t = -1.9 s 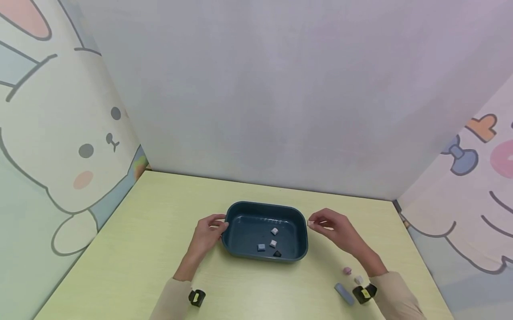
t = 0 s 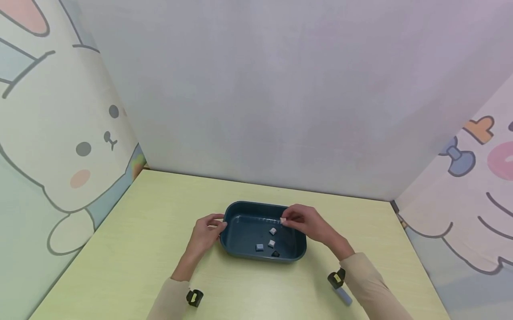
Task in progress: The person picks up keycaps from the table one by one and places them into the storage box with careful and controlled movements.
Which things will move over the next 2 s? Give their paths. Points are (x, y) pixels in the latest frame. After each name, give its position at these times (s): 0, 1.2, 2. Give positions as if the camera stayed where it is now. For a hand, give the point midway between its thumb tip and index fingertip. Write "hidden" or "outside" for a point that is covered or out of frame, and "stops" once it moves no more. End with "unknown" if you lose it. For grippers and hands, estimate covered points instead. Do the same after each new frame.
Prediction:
small peach keycap: (283, 220) (268, 222) (261, 225)
right hand: (283, 224) (267, 226) (261, 229)

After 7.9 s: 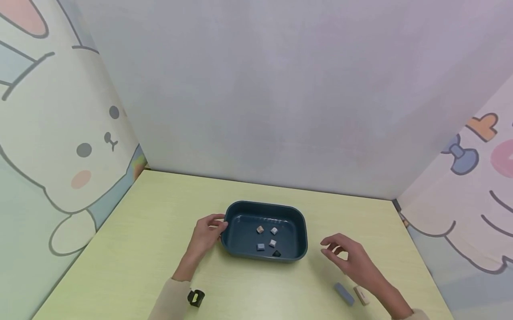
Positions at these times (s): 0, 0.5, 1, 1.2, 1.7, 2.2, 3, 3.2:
right hand: (324, 253) (331, 261) (337, 269) (339, 272) (342, 283) (341, 293) (341, 290) (341, 288)

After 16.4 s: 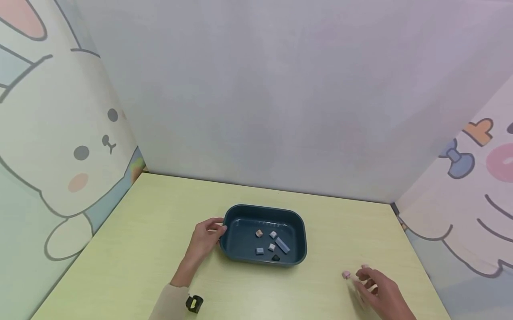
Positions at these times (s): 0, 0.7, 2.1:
right hand: (359, 286) (362, 301) (362, 297)

